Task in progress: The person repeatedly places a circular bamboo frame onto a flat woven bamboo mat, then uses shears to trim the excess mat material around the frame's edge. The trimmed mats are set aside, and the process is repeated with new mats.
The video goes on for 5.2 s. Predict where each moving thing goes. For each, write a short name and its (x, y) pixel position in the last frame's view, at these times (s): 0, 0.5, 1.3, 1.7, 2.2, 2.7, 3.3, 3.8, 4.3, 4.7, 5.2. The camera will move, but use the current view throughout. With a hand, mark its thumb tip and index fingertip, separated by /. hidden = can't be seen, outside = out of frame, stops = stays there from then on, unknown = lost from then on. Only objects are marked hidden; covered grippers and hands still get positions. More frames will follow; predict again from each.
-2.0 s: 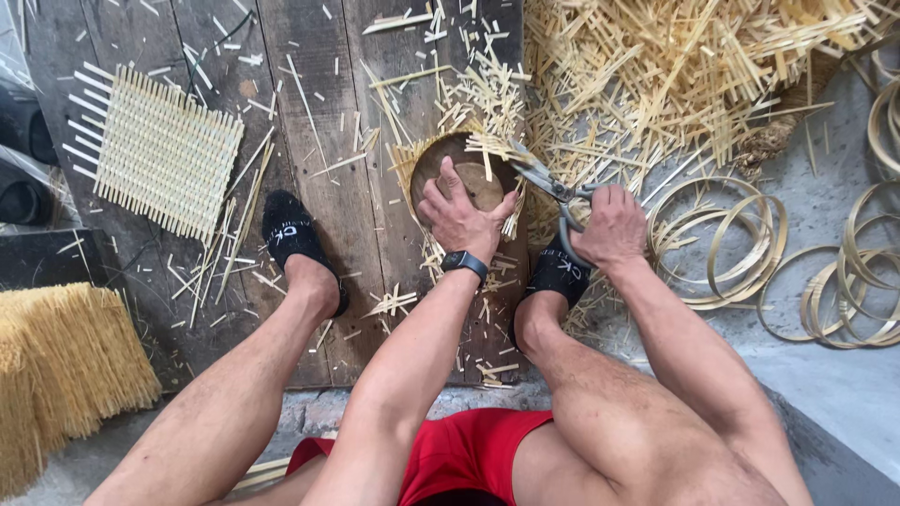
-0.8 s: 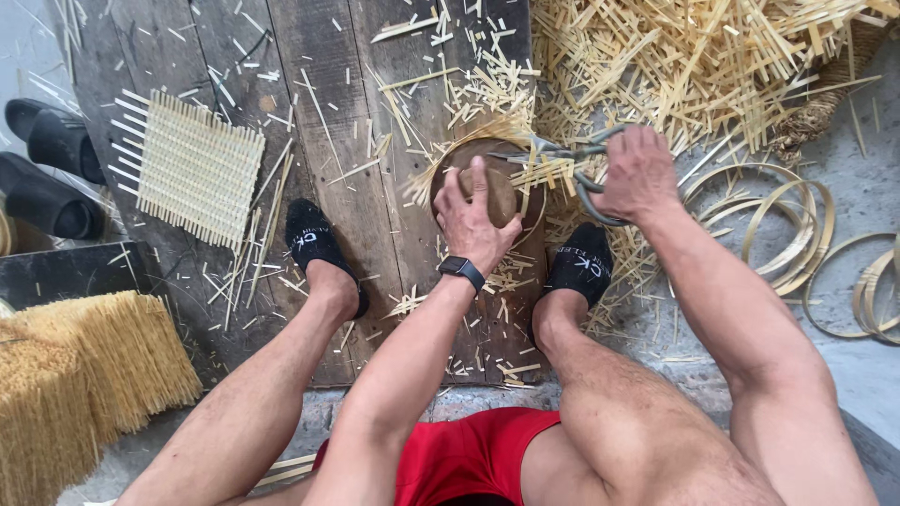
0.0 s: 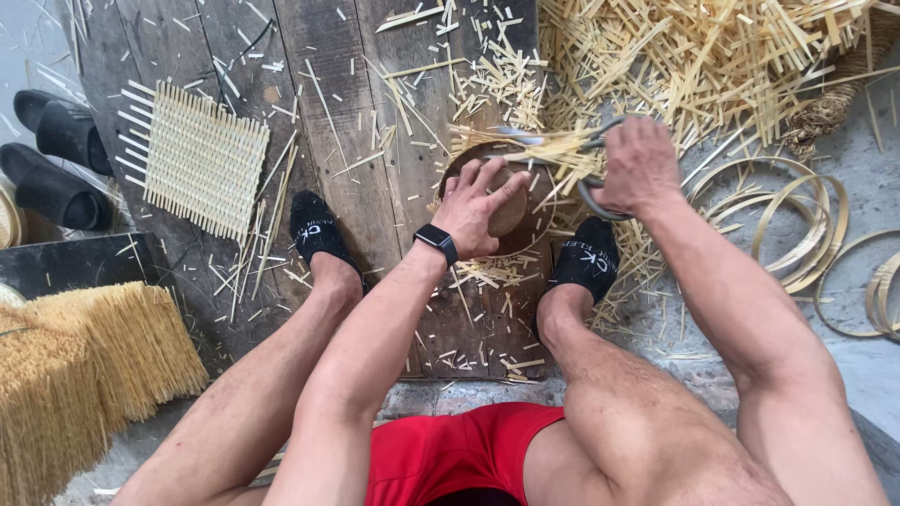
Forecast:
large metal shears: (574, 149) (567, 153) (559, 151) (561, 157) (586, 167) (651, 109) stops
round wooden mold: (494, 197) (492, 198) (487, 198) (487, 193) (486, 199) (500, 208) (503, 208) (506, 193) (497, 181) (531, 185) (583, 192)
round woven bamboo tray: (494, 194) (489, 198) (487, 198) (487, 193) (487, 199) (501, 204) (504, 206) (506, 193) (495, 180) (510, 167) (363, 36)
left hand: (486, 242)/(524, 173) (513, 231)/(517, 163) (522, 220)/(472, 156) (519, 229)/(510, 162) (497, 253)/(528, 194) (491, 140)/(482, 143) (458, 166)/(451, 166) (454, 196)/(456, 198) (461, 211)/(463, 207) (473, 184)/(475, 161) (360, 146)/(377, 148)
right hand: (597, 178)/(630, 155) (600, 167)/(626, 157) (587, 176)/(618, 156) (601, 170)/(616, 145) (616, 182)/(624, 175) (570, 191)/(582, 175) (551, 207)/(558, 207) (560, 201)/(554, 197) (547, 199)/(555, 195) (528, 205)/(529, 172) (622, 191)/(582, 180)

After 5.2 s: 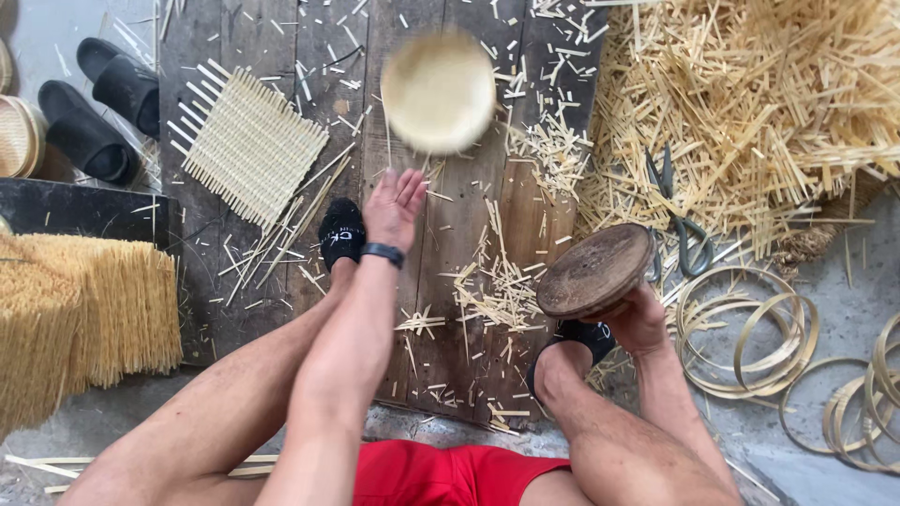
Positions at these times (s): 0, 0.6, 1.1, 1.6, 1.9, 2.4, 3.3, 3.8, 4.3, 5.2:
round wooden mold: (595, 271) (508, 222) (516, 228) hidden hidden hidden hidden hidden hidden hidden
woven bamboo mat: (255, 146) (255, 146) (247, 131) (515, 224) (506, 230) (480, 235) (507, 234) stops
bamboo hoop: hidden hidden hidden hidden hidden hidden (563, 259) (499, 242) (569, 354) (523, 266)
left hand: (406, 181)/(420, 187) (399, 187)/(388, 171) (294, 182)/(279, 176) (473, 288)/(497, 263) (461, 248)/(439, 224) (423, 237)/(403, 220) (468, 167)/(497, 185) (472, 168)/(501, 126) (516, 166)/(503, 254) (470, 180)/(465, 206)
right hand: (633, 279)/(596, 261) (553, 252)/(542, 256) (562, 280)/(556, 280) (578, 242)/(567, 237) (548, 238)/(556, 235) (665, 289)/(690, 287) (654, 294)/(691, 239) (533, 323)/(521, 297) (535, 260)/(540, 261) (617, 206)/(596, 240)

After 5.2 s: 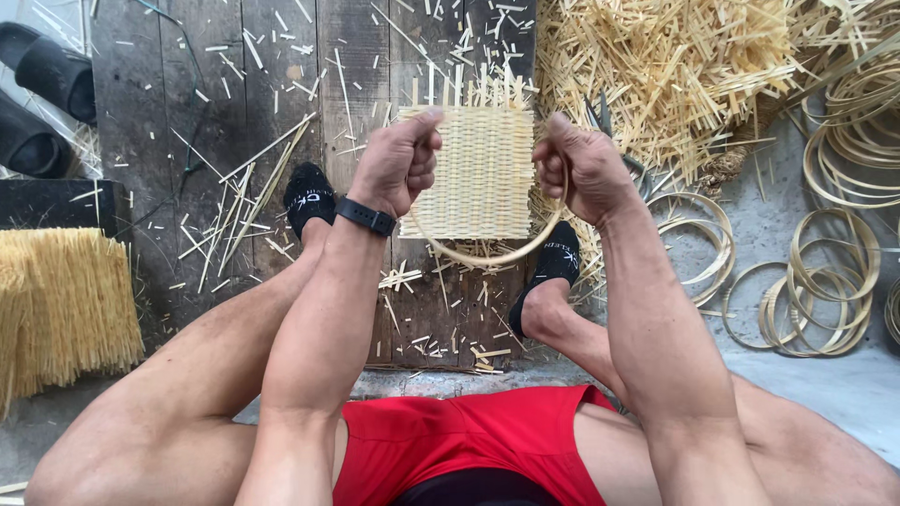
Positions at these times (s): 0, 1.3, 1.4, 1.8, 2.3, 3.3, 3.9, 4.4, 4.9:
large metal shears: (610, 146) (610, 146) (610, 146) (610, 146) (610, 146) (610, 146) (603, 160) (607, 202) (525, 205)
woven bamboo mat: (468, 173) (468, 173) (468, 173) (464, 169) (482, 159) (468, 171) (486, 180) (483, 183) (469, 183)
bamboo hoop: (487, 190) (465, 180) (467, 183) (463, 182) (483, 180) (465, 179) hidden hidden hidden
left hand: (430, 111)/(428, 137) (412, 177)/(408, 170) (413, 180)/(409, 173) (434, 152)/(427, 142) (466, 135)/(468, 130) (473, 159)/(457, 134) (468, 203)/(454, 172) (496, 223)/(492, 155) (490, 218)/(454, 159)
right hand: (563, 122)/(548, 158) (516, 178)/(523, 172) (517, 181)/(523, 174) (469, 214)/(476, 163) (443, 228)/(442, 183) (594, 115)/(600, 128) (590, 211)/(620, 187) (596, 215)/(592, 230) (512, 221)/(521, 241)

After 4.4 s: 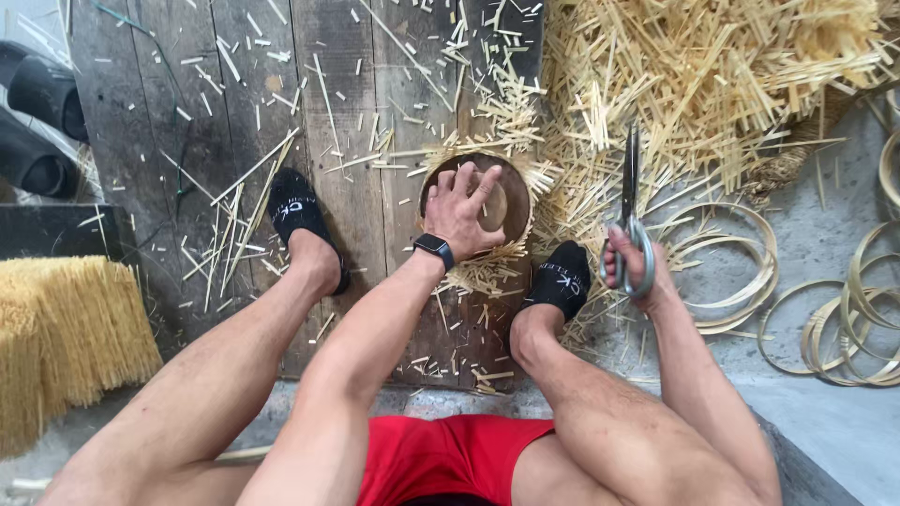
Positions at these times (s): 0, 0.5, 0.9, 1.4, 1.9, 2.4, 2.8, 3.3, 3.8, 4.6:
large metal shears: (627, 214) (529, 222) (558, 205) (556, 188) (564, 186) (553, 182) (557, 184) (545, 177) (544, 178) (551, 184)
left hand: (500, 236)/(493, 163) (494, 229)/(452, 167) (506, 232)/(478, 171) (494, 245)/(492, 181) (505, 242)/(474, 179) (493, 242)/(471, 177) (471, 254)/(494, 189) (500, 239)/(471, 171) (488, 256)/(491, 179) (494, 250)/(491, 180)
right hand: (614, 227)/(610, 241) (516, 237)/(526, 257) (565, 228)/(602, 208) (581, 197)/(598, 195) (585, 196)/(606, 190) (577, 195)/(592, 184) (574, 196)/(596, 178) (577, 194)/(597, 180) (582, 189)/(599, 188) (585, 189)/(596, 182)

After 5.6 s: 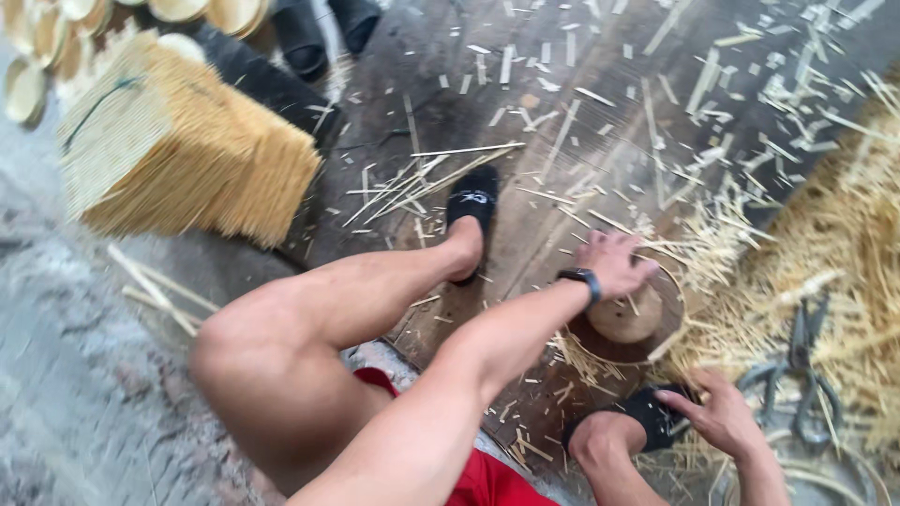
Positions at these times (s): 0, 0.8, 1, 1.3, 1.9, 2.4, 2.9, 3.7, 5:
large metal shears: (796, 365) (796, 365) (796, 365) (796, 365) (796, 365) (796, 365) (796, 365) (796, 365) (763, 340)
round wooden mold: (627, 309) (624, 334) (615, 329) (618, 330) (643, 298) (682, 334) (707, 377) (654, 316) (638, 306)
woven bamboo mat: (627, 309) (625, 334) (619, 330) (621, 331) (641, 298) (686, 303) (597, 305) hidden hidden
bamboo hoop: (627, 309) (625, 334) (619, 330) (621, 331) (641, 299) (686, 303) (597, 305) hidden hidden
stack of woven bamboo mats: (148, 141) (148, 141) (148, 141) (148, 141) (148, 141) (148, 141) (147, 125) (146, 105) (422, 98)
green tie string: (101, 101) (101, 101) (101, 101) (101, 101) (101, 101) (101, 101) (108, 89) (119, 68) (429, 52)
left hand: (664, 265)/(644, 236) (686, 285)/(669, 276) (619, 280)/(609, 271) (602, 292)/(588, 287) (599, 307)/(598, 305) (682, 306)/(678, 296) (555, 271)/(558, 274) (393, 185)/(382, 195) (434, 76)/(432, 77)
right hand: (676, 390)/(692, 370) (677, 339)/(678, 339) (663, 360)/(665, 357) (670, 355)/(668, 353) (658, 346)/(655, 351) (649, 339)/(687, 324) (729, 414)/(739, 365) (699, 350)/(682, 348) (734, 374)/(758, 398)

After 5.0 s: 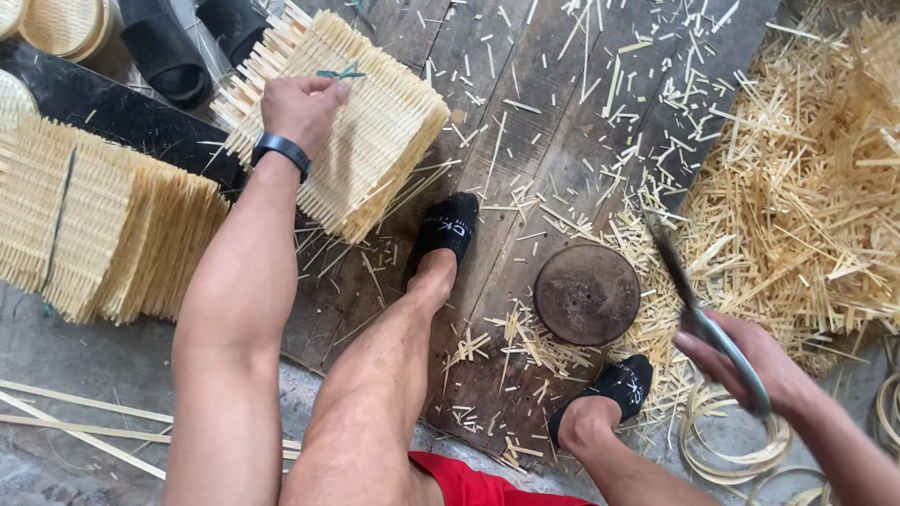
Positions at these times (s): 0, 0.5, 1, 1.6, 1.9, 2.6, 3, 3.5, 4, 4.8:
large metal shears: (695, 309) (411, 115) (663, 224) (699, 326) (692, 340) stops
stack of woven bamboo mats: (337, 124) (336, 116) (336, 116) (332, 108) (307, 98) (315, 136) stops
green tie string: (337, 74) (351, 72) hidden hidden hidden (269, 287) (269, 287) (269, 287) hidden hidden
woven bamboo mat: (330, 115) (330, 108) (330, 108) (329, 99) (304, 89) (243, 30) (579, 260) (547, 283) (524, 280) (589, 327)
left hand: (340, 94)/(338, 95) (347, 93)/(350, 93) (216, 227)/(222, 226) (410, 206)/(353, 119) (323, 174)/(339, 98) (231, 45)/(247, 34) (542, 304)/(591, 301) (504, 269)/(496, 254) (484, 274)/(471, 248) (603, 259)/(594, 249)
right hand: (673, 337)/(690, 349) (414, 132)/(433, 171) (645, 256)/(673, 276) (671, 343)/(700, 350) (639, 346)/(644, 341) (600, 326)/(599, 322) (647, 316)/(615, 308) (593, 310)/(598, 304) (662, 359)/(672, 355) (771, 468)/(765, 455)

